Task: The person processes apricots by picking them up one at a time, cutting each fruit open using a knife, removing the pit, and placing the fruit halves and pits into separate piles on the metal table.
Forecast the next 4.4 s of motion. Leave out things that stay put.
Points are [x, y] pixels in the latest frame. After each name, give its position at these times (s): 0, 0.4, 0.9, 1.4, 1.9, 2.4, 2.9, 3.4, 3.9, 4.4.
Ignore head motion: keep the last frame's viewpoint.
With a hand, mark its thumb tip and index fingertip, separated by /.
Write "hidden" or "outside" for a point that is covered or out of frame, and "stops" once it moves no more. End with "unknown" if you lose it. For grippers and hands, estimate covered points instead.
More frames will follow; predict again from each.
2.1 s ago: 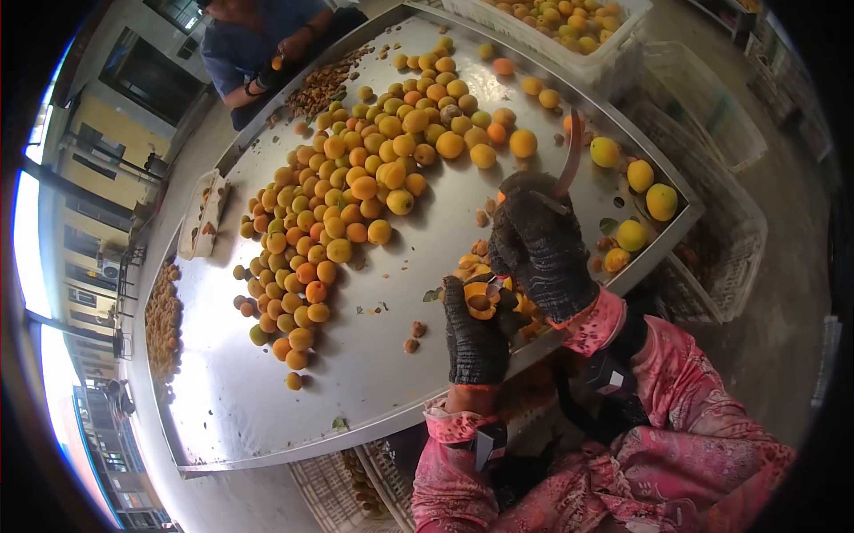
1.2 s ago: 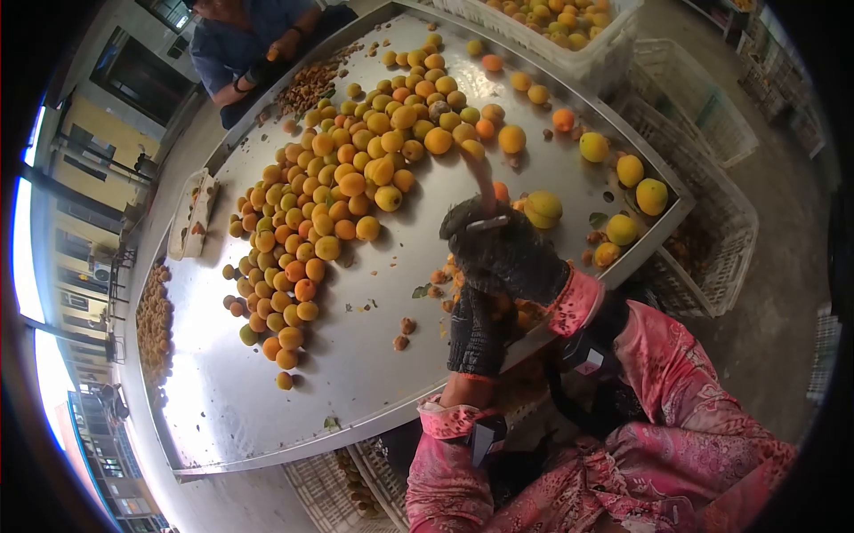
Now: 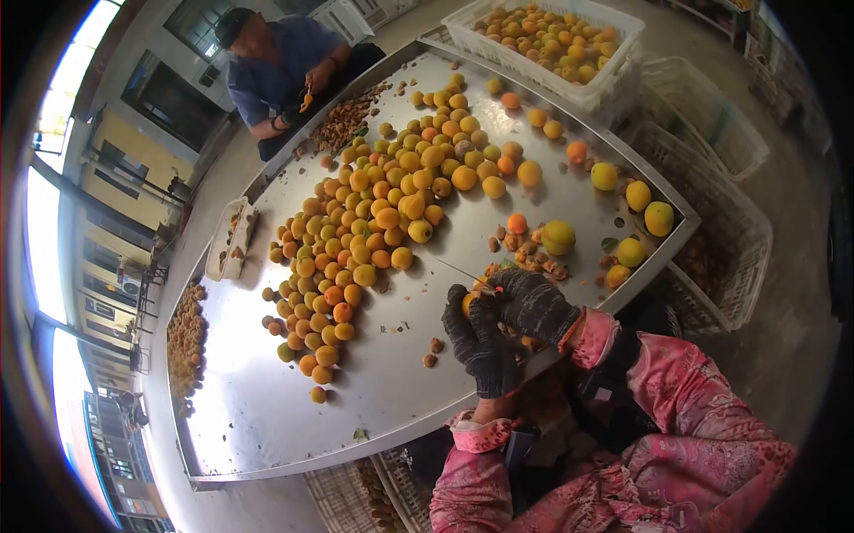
curved knife: [480, 281] [500, 269] [500, 273] [485, 258] [474, 271] [465, 288] [465, 296] [463, 289] [464, 288] [463, 295]
yellow-orange apricot: [402, 257] [402, 257] [401, 255] [441, 265] [439, 284] [443, 287] stops
left hand: [476, 306]/[464, 291] [542, 383]/[546, 354] [412, 257]/[392, 252] [439, 267]/[441, 258] [445, 290]/[453, 276] [456, 300]/[450, 283] [444, 298]/[453, 290] [440, 293]/[445, 283] [432, 291]/[457, 286] [433, 291]/[457, 291]
right hand: [484, 306]/[485, 289] [503, 294]/[504, 267] [507, 290]/[511, 274] [494, 290]/[490, 271] [483, 303]/[480, 287] [490, 324]/[468, 303] [489, 328]/[471, 311] [492, 329]/[473, 306] [486, 327]/[467, 302] [487, 330]/[472, 307]

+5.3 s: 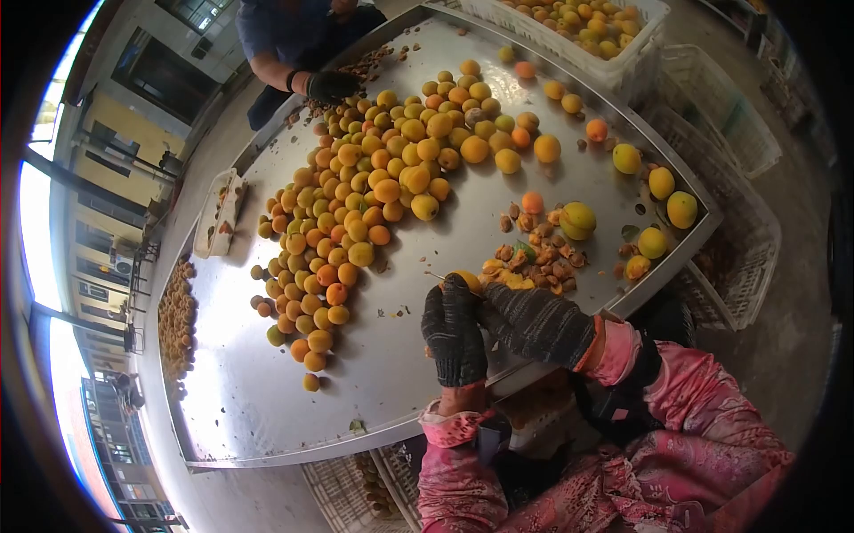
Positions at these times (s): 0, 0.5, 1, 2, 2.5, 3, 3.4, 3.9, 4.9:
curved knife: [476, 294] [475, 291] [492, 276] [491, 312] [543, 249] [529, 259] [531, 242] [533, 248] [609, 181]
yellow-orange apricot: [463, 284] [463, 283] [496, 305] [494, 314] [519, 292] [504, 302] [499, 281] [481, 290] [519, 304]
left hand: [453, 284]/[467, 289] [448, 285]/[462, 282] [494, 333]/[485, 291] [465, 303]/[476, 293] [513, 337]/[500, 327] [492, 319]/[495, 293] [505, 300]/[485, 269] [471, 298]/[483, 275] [503, 288]/[524, 285]
right hand: [499, 322]/[474, 305] [484, 323]/[476, 317] [502, 329]/[483, 281] [493, 343]/[492, 300] [530, 312]/[511, 271] [525, 309]/[505, 279] [510, 273]/[499, 267] [510, 282]/[502, 265] [577, 182]/[569, 174]

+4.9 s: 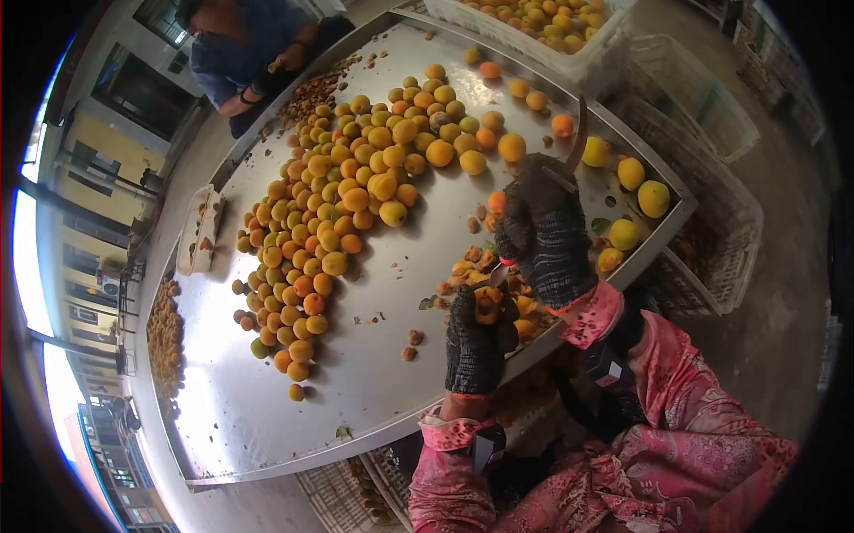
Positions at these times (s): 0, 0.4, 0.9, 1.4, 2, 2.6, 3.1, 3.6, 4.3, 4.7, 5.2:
curved knife: [564, 176] [564, 182] [557, 187] [526, 181] [494, 248] [459, 296] [453, 303] [519, 233] [501, 232] [498, 217] [448, 277]
yellow-orange apricot: [487, 304] [487, 305] [488, 304] [496, 308] hidden hidden hidden [509, 362] hidden hidden hidden
yellow apricot: [392, 213] [392, 213] [392, 213] [392, 213] [392, 213] [392, 213] [392, 213] [392, 213] [392, 212] [417, 220] [417, 278]
left hand: [469, 289]/[491, 285] [463, 289]/[490, 287] [460, 288]/[484, 286] [507, 308]/[485, 288] [508, 307]/[493, 288] [441, 292]/[470, 285] [438, 298]/[460, 284] [498, 355]/[502, 338] [401, 212]/[373, 208] [438, 232]/[417, 213] [385, 286]/[425, 273]
right hand: [529, 179]/[522, 171] [521, 194]/[514, 176] [520, 200]/[514, 188] [498, 193]/[496, 198] [463, 250]/[458, 235] [470, 316]/[456, 283] [464, 322]/[457, 288] [522, 259]/[522, 225] [516, 257]/[511, 228] [514, 252]/[506, 223] [476, 314]/[457, 294]

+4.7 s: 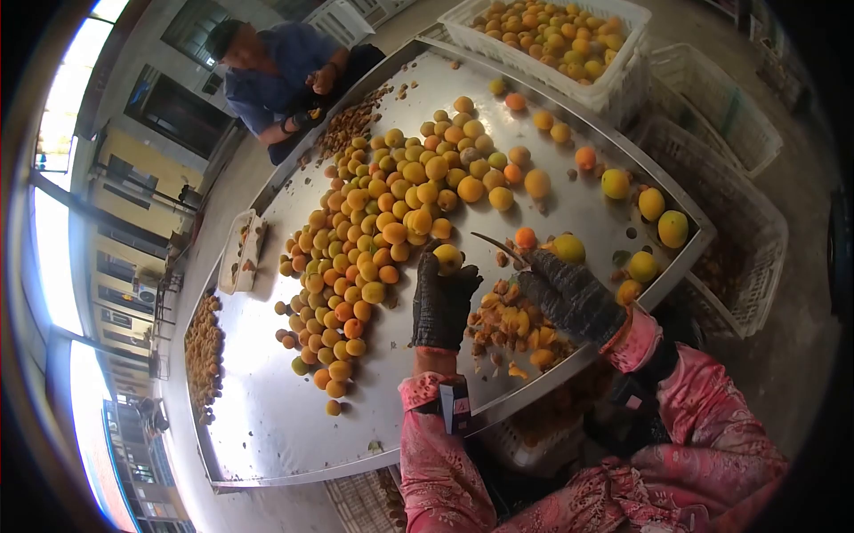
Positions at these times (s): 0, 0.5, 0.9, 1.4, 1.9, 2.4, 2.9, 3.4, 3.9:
curved knife: [518, 260] [472, 314] [466, 325] [468, 327] [471, 320] [457, 327] [440, 305] [435, 306] [452, 312]
yellow apricot: [447, 259] [444, 313] [445, 324] [447, 329] [450, 324] [431, 324] [448, 323] stops
left hand: [466, 270]/[448, 251] [417, 320]/[454, 307] [417, 325]/[454, 313] [428, 329]/[450, 321] [450, 332]/[454, 313] [410, 331]/[447, 309] [435, 333]/[456, 309] [428, 331]/[453, 312] [436, 328]/[458, 315]
right hand: [532, 291]/[525, 265] [497, 347]/[479, 330] [486, 357]/[473, 342] [494, 357]/[479, 336] [493, 363]/[472, 339] [490, 364]/[465, 346] [489, 358]/[474, 334] [487, 362]/[467, 341] [493, 357]/[471, 337]

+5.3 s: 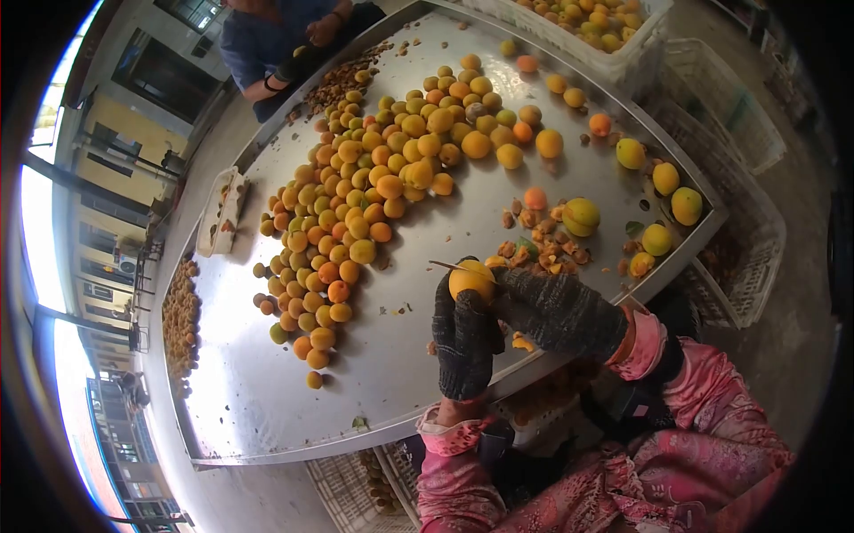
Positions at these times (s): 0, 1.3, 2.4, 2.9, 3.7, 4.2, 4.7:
curved knife: [487, 278] [482, 293] [481, 304] [451, 291] [462, 314] [450, 298] [472, 301]
yellow apricot: [471, 282] [461, 286] [462, 298] [461, 293] [462, 311] [460, 296] [455, 290]
left hand: [468, 291]/[478, 275] [435, 286]/[466, 279] [460, 297]/[461, 276] [452, 292]/[469, 287] [469, 310]/[459, 287] [451, 293]/[470, 289] [444, 287]/[460, 281]
right hand: [516, 325]/[493, 306] [507, 326]/[489, 300] [506, 337]/[480, 313] [493, 332]/[481, 306] [510, 348]/[479, 320] [493, 326]/[485, 306] [500, 331]/[482, 305]

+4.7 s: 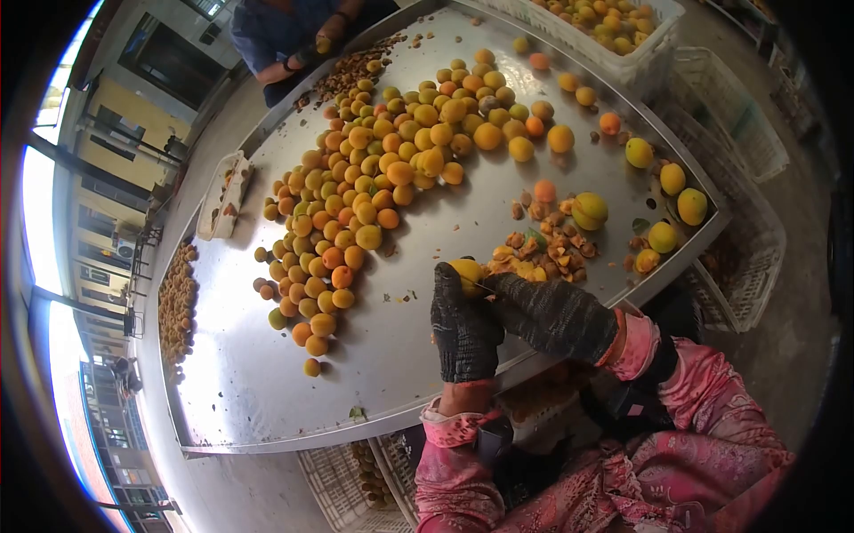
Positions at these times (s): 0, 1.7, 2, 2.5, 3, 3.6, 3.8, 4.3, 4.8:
curved knife: [483, 286] [468, 280] [486, 274] [477, 280] [480, 281] [481, 288] [489, 284] [493, 262] [503, 263]
yellow apricot: [466, 276] [475, 281] [481, 270] [474, 280] [470, 284] [480, 287] [464, 277] [477, 266] [485, 265]
left hand: [456, 271]/[470, 267] [474, 280]/[476, 267] [470, 272]/[484, 270] [474, 282]/[474, 265] [474, 285]/[481, 274] [503, 292]/[484, 263] [467, 272]/[473, 267] [461, 274]/[490, 275] [481, 272]/[490, 268]
right hand: [511, 318]/[493, 291] [509, 320]/[487, 313] [512, 315]/[500, 299] [507, 310]/[487, 312] [511, 323]/[483, 298] [524, 316]/[496, 309] [510, 324]/[485, 305] [525, 304]/[503, 286] [520, 310]/[502, 288]

